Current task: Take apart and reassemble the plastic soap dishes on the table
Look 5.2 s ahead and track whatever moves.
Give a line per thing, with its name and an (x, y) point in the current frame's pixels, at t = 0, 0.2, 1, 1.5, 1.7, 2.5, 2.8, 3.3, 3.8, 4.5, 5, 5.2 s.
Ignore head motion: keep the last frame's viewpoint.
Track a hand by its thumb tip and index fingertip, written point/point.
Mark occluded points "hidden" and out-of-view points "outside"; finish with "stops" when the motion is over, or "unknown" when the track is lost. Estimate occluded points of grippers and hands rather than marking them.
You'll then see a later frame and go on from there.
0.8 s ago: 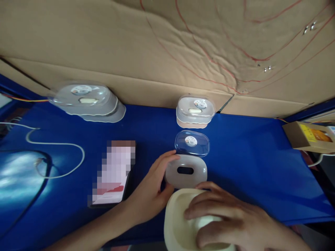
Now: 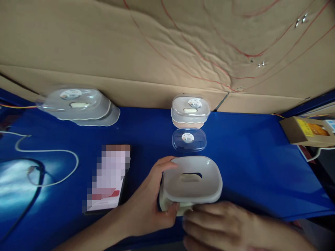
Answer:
grey slotted soap dish body: (192, 180) (192, 192) (200, 178) (182, 178) (181, 177) (180, 174) (180, 181) (178, 184) (171, 181) (164, 176) (164, 173) (161, 167)
cream soap dish tray: (181, 206) (189, 191) (178, 194) (187, 207) (186, 208) (160, 191) (161, 183) (164, 173) (156, 174) (163, 172) (163, 169) (161, 164)
clear soap dish lid with sticker: (189, 139) (189, 139) (189, 139) (189, 139) (189, 139) (189, 139) (189, 139) (189, 139) (189, 139) (189, 139) (189, 151) (196, 151)
left hand: (172, 203)/(178, 167) (168, 218)/(181, 177) (184, 215)/(170, 155) (180, 199)/(174, 153) (180, 200)/(171, 151) (171, 202)/(187, 176) (170, 225)/(182, 160) (162, 182)/(182, 168) (172, 180)/(178, 164) (159, 168)/(167, 161) (158, 162)/(168, 159) (149, 158)/(162, 149)
right hand: outside/(189, 237) (205, 242)/(199, 249) (213, 190)/(210, 184) (193, 207)/(184, 183) (195, 205)/(185, 183) (181, 207)/(177, 176) (181, 223)/(180, 182) (177, 238)/(180, 186) (183, 219)/(175, 175) (190, 168)/(187, 148) (194, 167)/(190, 148) (197, 161)/(200, 144)

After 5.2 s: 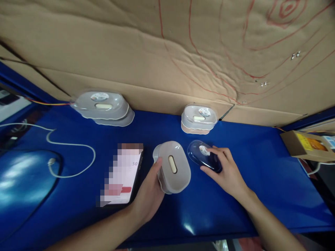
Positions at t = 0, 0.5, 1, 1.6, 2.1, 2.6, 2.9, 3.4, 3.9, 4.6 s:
grey slotted soap dish body: (172, 167) (180, 175) (181, 176) (180, 177) (182, 176) (183, 171) (186, 166) (189, 171) (186, 162) (207, 118)
cream soap dish tray: (172, 165) (183, 175) (183, 175) (183, 175) (184, 174) (183, 170) (187, 166) hidden hidden (208, 116)
clear soap dish lid with sticker: (204, 155) (192, 176) (194, 179) (190, 178) (190, 177) (187, 176) (188, 172) (189, 169) (186, 159) (209, 111)
left hand: (163, 158)/(173, 151) (175, 178)/(188, 167) (181, 188)/(192, 173) (173, 175)/(187, 164) (188, 186)/(195, 163) (183, 185)/(182, 156) (186, 181)/(184, 156) (183, 173)/(182, 157) (179, 166)/(176, 154) (184, 174)/(184, 157)
right hand: (203, 165)/(207, 150) (189, 206)/(197, 163) (184, 217)/(201, 167) (177, 207)/(197, 168) (179, 205)/(198, 165) (198, 189)/(195, 159) (199, 187)/(197, 159) (205, 185)/(202, 152) (192, 180)/(192, 161) (212, 133)/(218, 108)

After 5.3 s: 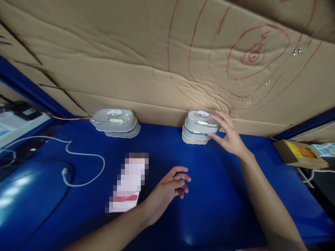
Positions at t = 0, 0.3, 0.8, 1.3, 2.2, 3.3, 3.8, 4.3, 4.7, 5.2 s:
grey slotted soap dish body: (202, 124) (203, 125) (202, 125) (202, 125) (201, 125) (179, 161) (183, 160) (175, 155) (171, 147) (168, 139)
clear soap dish lid with sticker: (203, 119) (203, 120) (202, 119) (203, 119) (202, 119) (179, 157) (183, 156) (173, 150) hidden hidden
grey slotted soap dish body: (195, 135) (195, 135) (195, 135) (195, 135) (195, 135) (196, 132) (192, 137) (192, 153) (178, 148) (171, 130)
cream soap dish tray: hidden hidden hidden hidden hidden (198, 131) (194, 136) (192, 152) (179, 147) (171, 128)
clear soap dish lid with sticker: hidden hidden hidden hidden hidden (197, 127) (192, 132) (194, 149) (179, 144) (172, 125)
left hand: (185, 182)/(189, 172) (184, 182)/(189, 174) (184, 182)/(189, 176) (185, 181)/(189, 176) (181, 173)/(171, 191) (175, 161)/(175, 156) (178, 162)/(166, 148) (181, 175)/(168, 150) (179, 176)/(167, 152) (178, 175)/(172, 155)
right hand: (209, 135)/(210, 117) (209, 135)/(210, 116) (207, 136)/(211, 115) (208, 137)/(210, 118) (204, 135)/(208, 115) (200, 142)/(199, 123) (199, 150)/(196, 131) (200, 164)/(198, 150) (185, 159)/(179, 146) (174, 141)/(169, 126)

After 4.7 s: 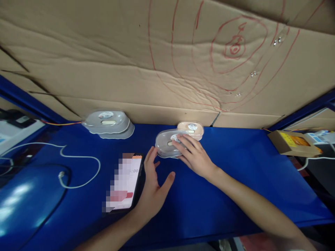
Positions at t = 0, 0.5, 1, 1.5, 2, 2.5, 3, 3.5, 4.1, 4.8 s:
grey slotted soap dish body: (165, 145) (161, 137) (165, 139) stops
grey slotted soap dish body: (171, 145) (163, 128) stops
cream soap dish tray: (171, 144) (163, 126) (166, 127) stops
clear soap dish lid with sticker: (172, 141) (164, 123) stops
peach slotted soap dish body: (191, 131) (191, 131) (191, 132) (198, 149) (188, 171) (190, 175) (192, 172) (197, 162) stops
cream soap dish tray: hidden hidden hidden (198, 150) (189, 172) (191, 176) (190, 174) (193, 185) (195, 194) (195, 191)
clear soap dish lid with sticker: (191, 128) (191, 128) (193, 130) (199, 147) (198, 155) (198, 148) (200, 140) stops
left hand: (172, 172)/(158, 149) (171, 171)/(164, 151) (174, 173)/(172, 157) (178, 176)/(177, 159) (185, 190)/(180, 159) (183, 190)/(183, 162) (188, 191)/(181, 163) (182, 198)/(185, 168) (183, 208)/(192, 185) (183, 194)/(173, 210)
right hand: (178, 155)/(171, 143) (167, 139)/(161, 124) (187, 141)/(190, 124) (198, 163)/(202, 144) (202, 171)/(200, 151) (202, 173)/(197, 154) (196, 193)/(189, 173) (202, 174)/(196, 160) (199, 173)/(194, 163) (205, 180)/(205, 184)

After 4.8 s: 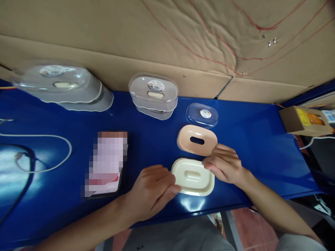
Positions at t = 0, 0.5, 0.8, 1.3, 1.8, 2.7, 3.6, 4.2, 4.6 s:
peach slotted soap dish body: (197, 140) (197, 140) (196, 140) (196, 143) (185, 156) (184, 150) (177, 158) (176, 156) (175, 153)
cream soap dish tray: (193, 176) (193, 177) (193, 177) (184, 162) (177, 171) (184, 148) (179, 155) (178, 153) (177, 151)
clear soap dish lid with sticker: (202, 115) (202, 115) (202, 115) (202, 115) (202, 115) (202, 115) (204, 123) (179, 151) (178, 151)
left hand: (177, 185)/(165, 200) (186, 197)/(194, 173) (180, 186)/(191, 167) (178, 175)/(177, 148) (183, 175)/(169, 141) (170, 157)/(167, 137) (160, 144)/(173, 140) (158, 139)/(175, 139) (158, 140)/(174, 139)
right hand: (205, 165)/(204, 168) (204, 156)/(196, 153) (199, 162)/(197, 161) (204, 155)/(197, 147) (195, 172)/(188, 168) (204, 156)/(206, 128) (204, 135)/(210, 120) (193, 167)/(191, 148) (191, 169)/(188, 151)

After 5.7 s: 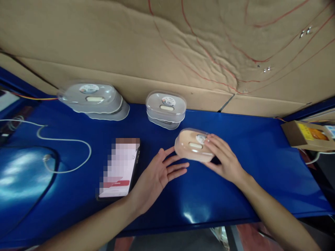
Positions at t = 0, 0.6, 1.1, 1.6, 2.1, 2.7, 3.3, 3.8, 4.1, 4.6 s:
grey slotted soap dish body: (166, 109) (166, 109) (174, 112) (185, 170) (185, 172) (187, 176) (193, 171) (198, 163) (195, 162) (196, 160)
cream soap dish tray: (167, 107) (167, 107) (174, 110) (183, 167) (185, 170) (188, 173) (171, 179) (195, 211) (196, 213) (196, 208)
clear soap dish lid with sticker: (166, 104) (166, 104) (175, 105) (187, 167) (206, 139) (201, 138) stops
peach slotted soap dish body: (195, 147) (202, 120) (208, 120) stops
cream soap dish tray: (195, 146) hidden hidden (206, 119) stops
clear soap dish lid with sticker: (196, 143) (204, 117) (208, 115) stops
left hand: (164, 146)/(180, 146) (177, 161)/(186, 168) (163, 148)/(180, 150) (168, 151)/(189, 155) (170, 153)/(190, 160) (169, 155)/(189, 162) (170, 154)/(191, 158) (188, 183)/(198, 195) (188, 183)/(197, 196) (189, 183)/(200, 195)
right hand: (204, 162)/(205, 143) (202, 118)/(207, 103) (190, 105)/(190, 110) (194, 192)/(195, 150) (206, 152)/(208, 133) (190, 206)/(184, 167) (198, 202)/(194, 160) (200, 180)/(194, 157) (198, 186)/(193, 158) (202, 176)/(197, 167)

